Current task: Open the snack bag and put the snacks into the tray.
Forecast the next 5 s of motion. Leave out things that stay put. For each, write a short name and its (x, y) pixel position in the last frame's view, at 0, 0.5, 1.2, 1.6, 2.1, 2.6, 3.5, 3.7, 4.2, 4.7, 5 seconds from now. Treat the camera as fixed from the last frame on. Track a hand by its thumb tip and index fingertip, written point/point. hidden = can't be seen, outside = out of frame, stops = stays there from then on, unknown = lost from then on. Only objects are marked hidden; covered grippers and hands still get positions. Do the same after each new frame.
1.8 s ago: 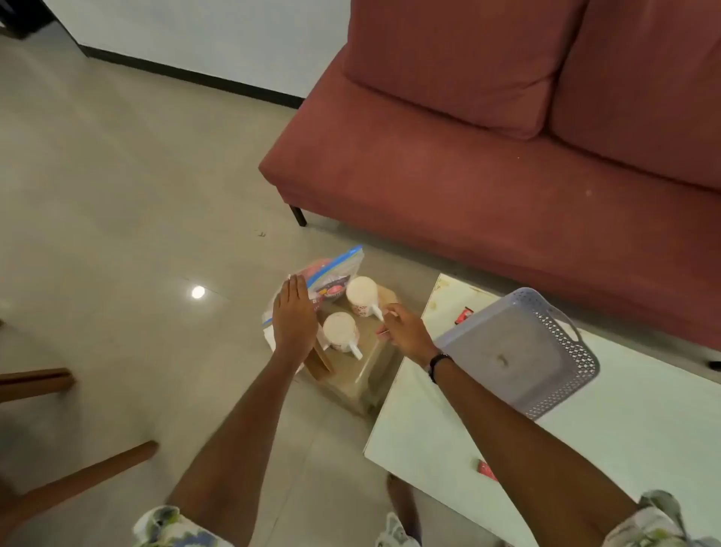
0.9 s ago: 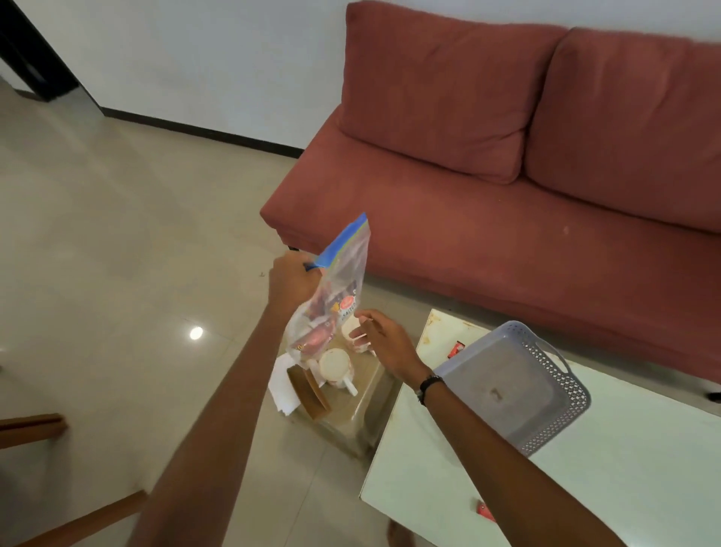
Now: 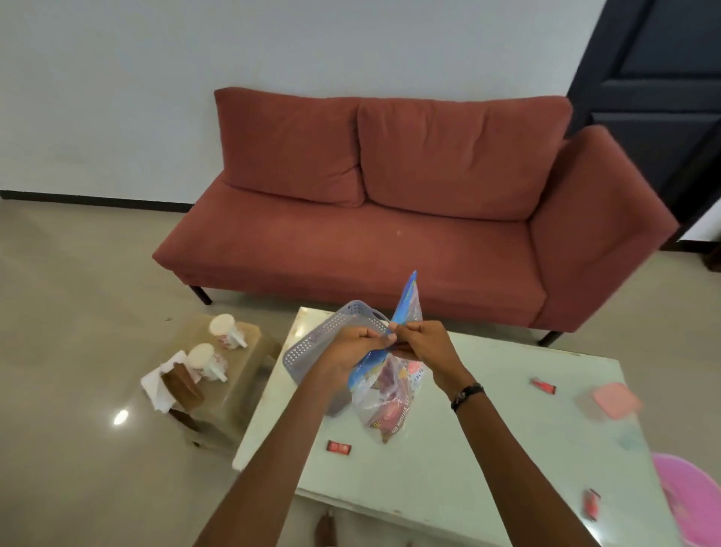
clear zip bag with blue seal: (389, 372) (398, 386) (376, 392) (365, 407) (373, 420) (385, 411) (374, 408) (376, 405) (382, 407) (348, 385) (341, 354)
salted peanuts packet: hidden hidden hidden hidden hidden hidden hidden hidden hidden (338, 352) (326, 313)
left hand: (396, 339)/(390, 344) (401, 332)/(397, 343) (374, 367)/(367, 369) (373, 381)/(365, 382) (371, 362)/(368, 370) (367, 368)/(362, 375) (350, 342)/(352, 357) (348, 347)/(348, 356) (342, 351)/(343, 367) (312, 331)/(318, 342) (303, 306)/(309, 319)
right hand: (390, 325)/(387, 338) (395, 381)/(395, 381) (379, 380)/(389, 371) (384, 365)/(390, 368) (377, 388)/(383, 394) (406, 370)/(412, 371) (412, 357)/(413, 353) (377, 385)/(379, 396) (374, 393)/(376, 390) (360, 337)/(356, 340) (347, 300)/(341, 302)

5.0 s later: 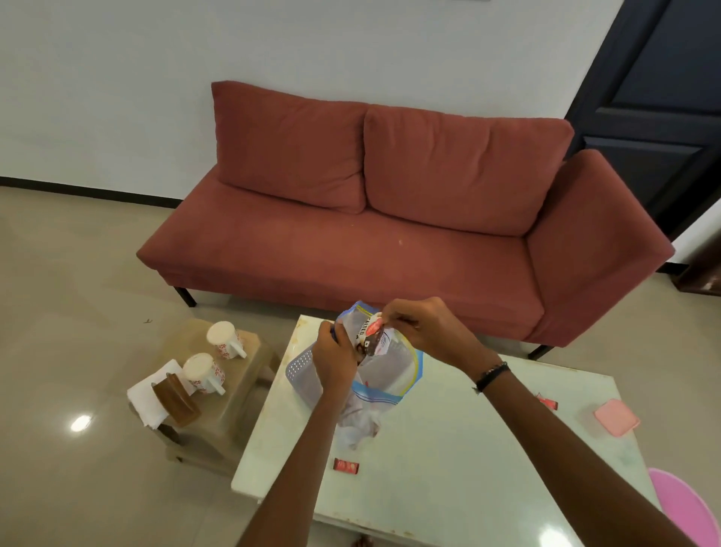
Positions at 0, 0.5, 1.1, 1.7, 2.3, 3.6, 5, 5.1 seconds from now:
clear zip bag with blue seal: (374, 374) (354, 319) (342, 342) (338, 352) (339, 352) (338, 366) (330, 355) (330, 353)
salted peanuts packet: (373, 335) (363, 268) (379, 319) (367, 332) (365, 327) stops
red and yellow bhujia packet: hidden hidden hidden (327, 358) (329, 359) (322, 365) (389, 281) (387, 301)
red and yellow bhujia packet: hidden hidden hidden (342, 359) (343, 359) (334, 374) (325, 365) (325, 363)
left hand: (335, 323)/(341, 337) (314, 287)/(319, 297) (311, 319)/(314, 332) (312, 337)/(315, 347) (316, 336)/(318, 347) (314, 351)/(312, 357) (300, 336)/(301, 345) (301, 336)/(302, 346)
right hand: (391, 320)/(384, 322) (388, 251)/(378, 247) (390, 312)/(381, 312) (372, 336)/(372, 322) (378, 327)/(372, 318) (341, 372)/(343, 367) (401, 272)/(403, 272) (400, 289)/(401, 291)

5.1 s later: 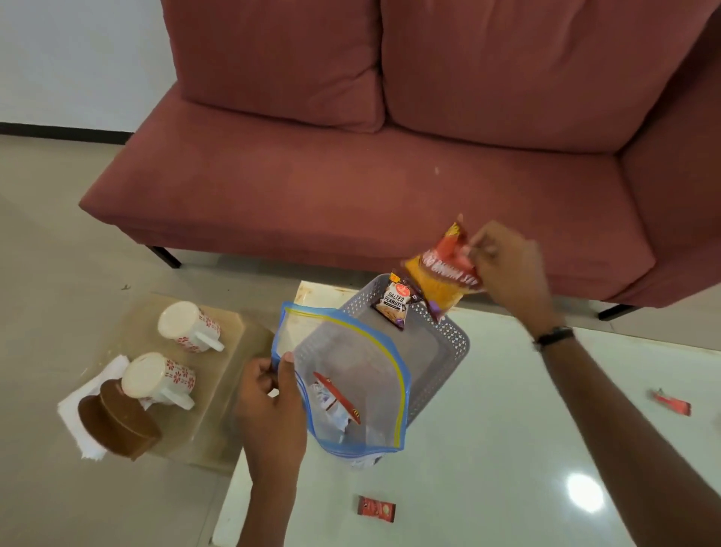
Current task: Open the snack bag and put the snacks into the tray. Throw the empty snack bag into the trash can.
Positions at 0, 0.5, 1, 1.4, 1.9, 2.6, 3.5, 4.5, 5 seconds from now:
clear zip bag with blue seal: (345, 381) (362, 383) (365, 389) (399, 473) (319, 513) (343, 468) (339, 418) (394, 433) outside
red and yellow bhujia packet: (445, 271) (431, 331) (437, 329) stops
red and yellow bhujia packet: (335, 404) (352, 405) (352, 409) (366, 437) (335, 456) (387, 334) (398, 332) (405, 327) (405, 327)
left hand: (285, 352)/(288, 370) (302, 352)/(305, 368) (309, 359)/(309, 373) (324, 410)/(329, 426) (268, 470)/(269, 494) (268, 418)/(274, 434) (286, 385)/(289, 402) (312, 376)/(317, 401) (678, 483)/(599, 439)
right hand: (469, 247)/(472, 250) (443, 314)/(443, 316) (430, 293)/(428, 294) (357, 424)/(362, 422) (360, 469)/(351, 469) (389, 368)/(406, 345) (414, 339)/(404, 329) outside/(432, 433) outside

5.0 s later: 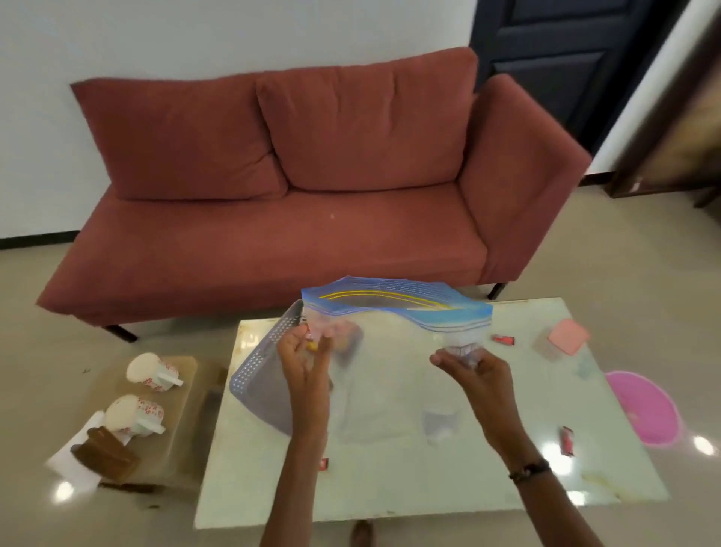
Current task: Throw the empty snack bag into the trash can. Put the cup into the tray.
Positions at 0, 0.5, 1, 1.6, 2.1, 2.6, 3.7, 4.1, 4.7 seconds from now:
clear zip bag with blue seal: (394, 355) (650, 409) outside outside (686, 403) (632, 409) (642, 410) (642, 410) hidden
left hand: (331, 331)/(314, 327) (583, 359)/(582, 358) (658, 360)/(663, 356) (707, 395)/(659, 367) (666, 409)/(654, 386) (629, 419)/(615, 398) (657, 348)/(648, 335) (494, 400)/(488, 386) (281, 423)/(280, 416)
right hand: (431, 361)/(449, 375) outside/(716, 382) outside outside outside (652, 426)/(647, 405) (693, 348)/(670, 331) (543, 368)/(525, 355) (332, 376)/(318, 368)

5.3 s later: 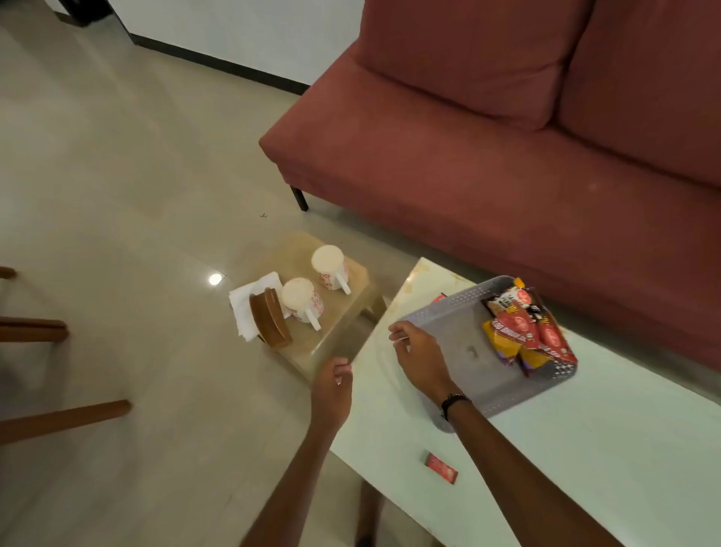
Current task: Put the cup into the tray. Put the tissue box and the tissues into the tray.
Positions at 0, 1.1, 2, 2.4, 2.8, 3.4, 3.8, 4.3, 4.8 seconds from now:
white mug with red flowers: (329, 265) (361, 264) (496, 374) (493, 366) stops
white mug with red flowers: (302, 298) (322, 285) (467, 323) stops
brown tissue holder: (269, 318) (269, 318) (269, 318) (269, 318) (269, 318) (269, 318) (269, 318) (268, 310) (378, 329)
left hand: (347, 372)/(352, 364) (328, 311)/(330, 305) (445, 337)/(449, 338) (445, 334)/(449, 334) (445, 337)/(448, 331) (356, 322)/(360, 313) (263, 326)/(247, 310) (264, 324)/(256, 306) (375, 346)/(361, 316)
right hand: (401, 341)/(390, 333) (360, 294)/(358, 296) (463, 379)/(462, 376) (462, 372)/(460, 370) (459, 371)/(460, 369) (390, 324)/(389, 322) (279, 319)/(278, 318) (277, 321)/(279, 321) (392, 351)/(389, 343)

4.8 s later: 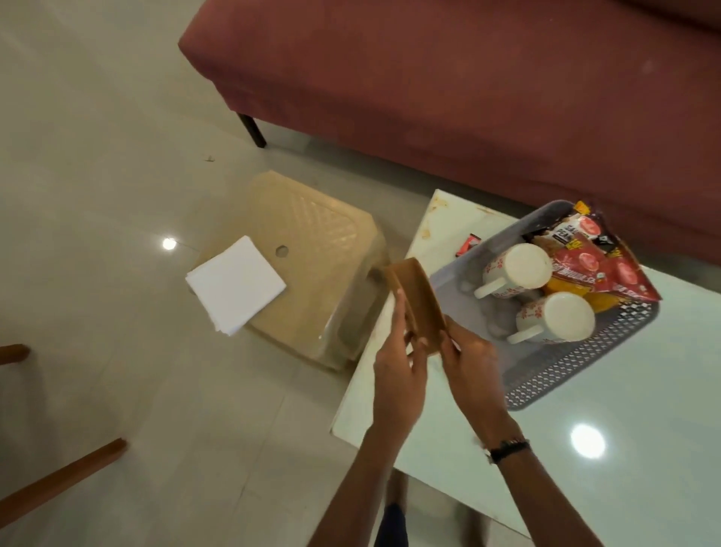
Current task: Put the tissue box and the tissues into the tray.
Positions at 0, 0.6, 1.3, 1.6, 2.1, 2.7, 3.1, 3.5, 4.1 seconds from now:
brown tissue holder: (417, 302) (475, 331) (479, 326) stops
stack of white tissues: (235, 284) (235, 284) (235, 284) (236, 280) (241, 290) (404, 347) (486, 327) (480, 328) (483, 332)
left hand: (426, 331)/(398, 290) (486, 359)/(467, 322) (309, 317)/(289, 298) (231, 307)/(204, 307) (239, 310)/(206, 308) (388, 335)/(382, 328) (498, 337)/(465, 319) (492, 332)/(474, 319) (487, 329)/(476, 324)
right hand: (444, 331)/(435, 318) (510, 347)/(499, 340) (355, 283)/(349, 261) (266, 273)/(275, 260) (263, 294)/(267, 279) (415, 345)/(416, 319) (507, 326)/(513, 310) (493, 337)/(496, 318) (491, 344)/(497, 345)

